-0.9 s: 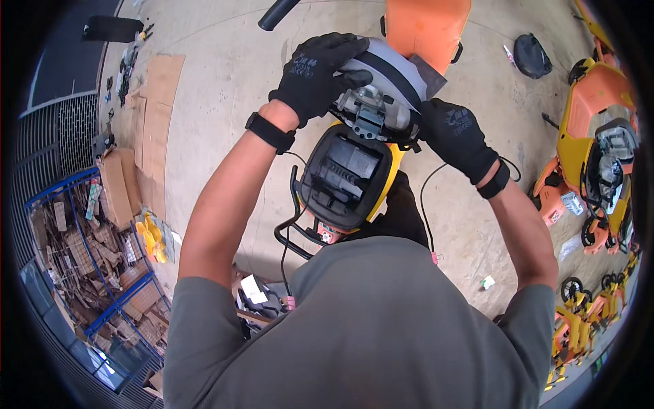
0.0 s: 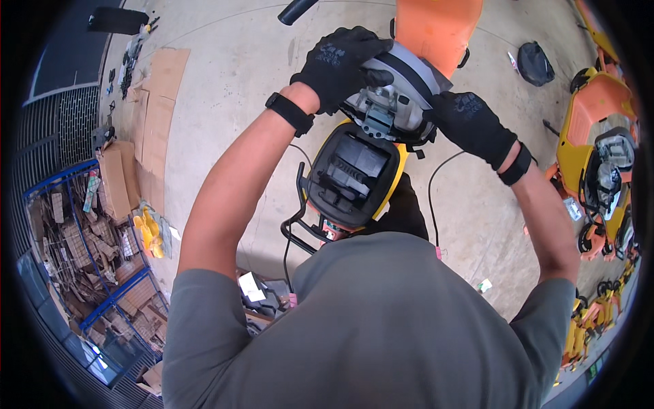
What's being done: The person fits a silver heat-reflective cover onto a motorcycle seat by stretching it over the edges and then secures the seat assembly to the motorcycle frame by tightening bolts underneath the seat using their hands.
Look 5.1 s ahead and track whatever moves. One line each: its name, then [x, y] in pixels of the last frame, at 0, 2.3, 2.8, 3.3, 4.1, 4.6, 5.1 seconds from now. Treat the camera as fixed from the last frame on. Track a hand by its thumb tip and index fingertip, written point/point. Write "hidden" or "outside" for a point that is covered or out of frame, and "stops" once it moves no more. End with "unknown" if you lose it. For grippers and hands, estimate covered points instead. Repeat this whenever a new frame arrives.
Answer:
silver and grey seat cover: [407, 67] [348, 55] [348, 55] [348, 55] [348, 55] [348, 55] [368, 34]
grey hinged scooter seat: [393, 95] [380, 90] [380, 90] [380, 90] [380, 90] [380, 90] [393, 91]
pair of black work gloves: hidden [315, 294] [255, 213] [194, 200] [285, 187] [370, 188] hidden
left hand: [382, 74]/[388, 43] [314, 283]/[328, 273] [258, 211]/[266, 214] [191, 202]/[195, 204] [247, 167]/[280, 191] [304, 75]/[311, 63] [337, 60]/[345, 51]
right hand: [432, 117]/[434, 109] [383, 292]/[333, 261] [266, 252]/[261, 231] [210, 246]/[217, 222] [272, 190]/[294, 184] [356, 192]/[373, 200] [340, 77]/[358, 74]

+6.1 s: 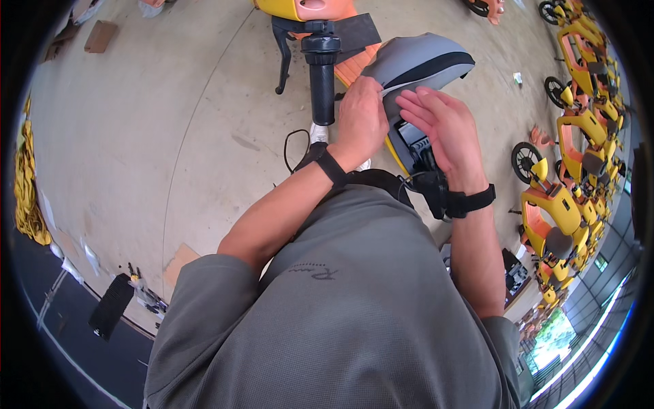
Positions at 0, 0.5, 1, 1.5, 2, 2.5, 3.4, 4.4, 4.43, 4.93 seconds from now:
silver and grey seat cover: [421, 56] [423, 55] [431, 58] [444, 57] [451, 63] [463, 86] [436, 115] [422, 110] [421, 109] [417, 106]
grey hinged scooter seat: [421, 76] [425, 70] [430, 69] [429, 66] [422, 67] [432, 80] [437, 125] [434, 112] [434, 111] [435, 107]
left hand: [377, 95]/[380, 89] [390, 110]/[392, 91] [404, 90]/[390, 77] [386, 70]/[377, 60] [369, 80]/[362, 77] [395, 112]/[381, 112] [393, 138]/[403, 167] [433, 136]/[437, 139] [434, 136]/[439, 139] [417, 141]/[425, 139]
right hand: [426, 92]/[415, 90] [413, 74]/[408, 85] [413, 80]/[413, 92] [396, 67]/[392, 75] [399, 78]/[403, 87] [417, 102]/[426, 106] [468, 134]/[475, 154] [463, 119]/[469, 135] [465, 119]/[470, 136] [469, 109]/[467, 124]

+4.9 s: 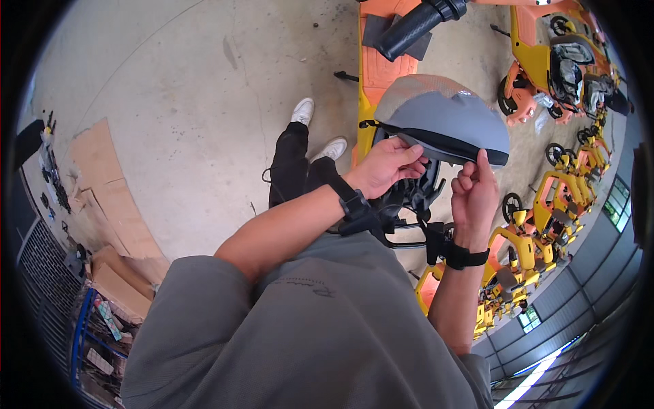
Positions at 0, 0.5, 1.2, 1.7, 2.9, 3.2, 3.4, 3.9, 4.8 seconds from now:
silver and grey seat cover: [445, 115] [443, 108] [441, 105] [443, 108] [454, 97] [456, 95] [459, 94] [462, 96] [461, 87]
grey hinged scooter seat: [442, 133] [440, 127] [436, 124] [440, 129] [448, 115] [447, 114] [450, 112] [451, 114] [436, 100]
left hand: [416, 146]/[422, 150] [425, 144]/[428, 156] [406, 133]/[403, 114] [411, 136]/[409, 120] [417, 110]/[416, 100] [419, 110]/[418, 102] [415, 103]/[420, 97] [420, 106]/[419, 95] [388, 83]/[382, 78]
right hand: [485, 152]/[475, 162] [466, 134]/[465, 154] [468, 133]/[455, 145] [465, 135]/[454, 151] [470, 120]/[455, 126] [469, 117]/[454, 124] [470, 113]/[454, 119] [467, 113]/[450, 120] [455, 93]/[440, 99]

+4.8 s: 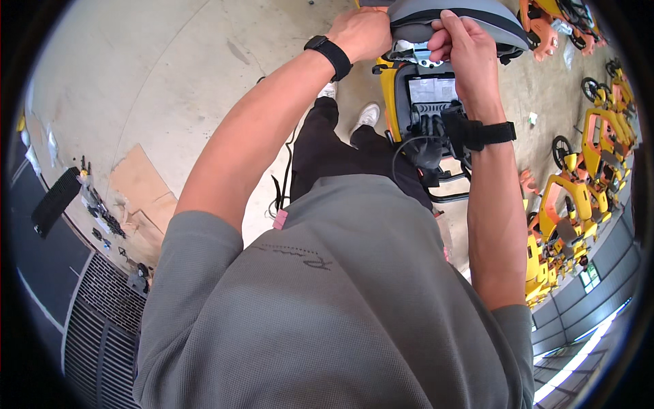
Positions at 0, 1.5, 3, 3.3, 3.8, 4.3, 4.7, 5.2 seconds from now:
silver and grey seat cover: [455, 10] [470, 51] [443, 102] [435, 103] [432, 116] [431, 123] [438, 113] [436, 116]
grey hinged scooter seat: [434, 31] [467, 70] [444, 112] [438, 112] [436, 118] stops
left hand: [383, 30]/[377, 27] [403, 84]/[398, 90] [383, 111]/[403, 127] [373, 116]/[389, 122] [372, 134]/[388, 151] [366, 84]/[362, 82] [405, 57]/[396, 56] [390, 50]/[388, 58]
right hand: [446, 15]/[435, 26] [455, 71]/[443, 92] [501, 105]/[484, 108] [491, 98]/[475, 112] [475, 79]/[464, 97] [460, 64]/[451, 71] [441, 50]/[428, 49] [443, 46]/[437, 54]

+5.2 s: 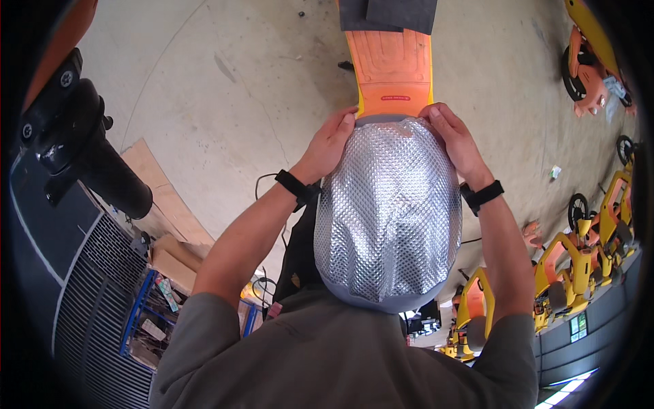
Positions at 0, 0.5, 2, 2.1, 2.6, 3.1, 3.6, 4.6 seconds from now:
silver and grey seat cover: [388, 213] [390, 214] [386, 214] [386, 212] [383, 205] [382, 208] [381, 212] [392, 185]
left hand: [348, 117]/[355, 116] [322, 160]/[328, 175] [316, 179]/[331, 193] [316, 180]/[330, 193] [316, 161]/[328, 179] [312, 178]/[324, 191] [316, 184]/[328, 193] [310, 215]/[325, 203]
right hand: [431, 112]/[423, 119] [448, 135]/[446, 154] [459, 172]/[444, 180] [458, 171]/[444, 180] [454, 198]/[445, 210] [450, 173]/[447, 188] [451, 185]/[448, 198] [456, 242]/[444, 239]

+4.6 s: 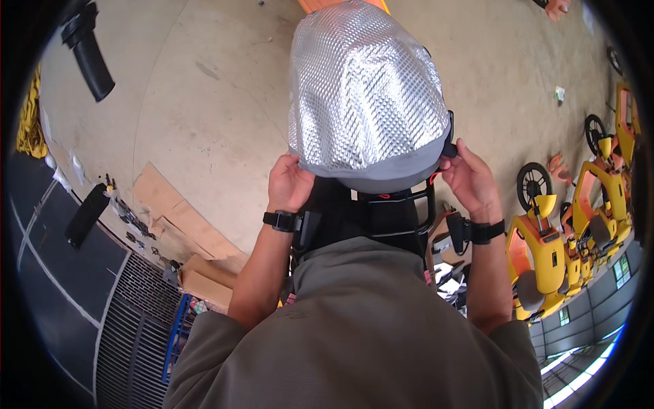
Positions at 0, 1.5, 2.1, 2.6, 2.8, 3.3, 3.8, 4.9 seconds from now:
silver and grey seat cover: [366, 94] [375, 94] [377, 95] [373, 97] [370, 96] [362, 84] [357, 82] [340, 89]
grey hinged scooter seat: [370, 110] [370, 110] [370, 110] [374, 117] [372, 119] [371, 120] [366, 122] [352, 119]
left hand: [294, 153]/[308, 138] [333, 176]/[342, 171] [346, 175]/[352, 166] [332, 179]/[339, 174] [327, 179]/[333, 176] [308, 165]/[315, 165] [309, 168]/[316, 164] [309, 142]/[330, 139]
right hand: [463, 141]/[449, 143] [464, 138]/[450, 135] [448, 147]/[452, 156] [455, 145]/[457, 155] [460, 135]/[461, 149] [478, 105]/[472, 117] [460, 126]/[457, 128] [427, 142]/[442, 151]

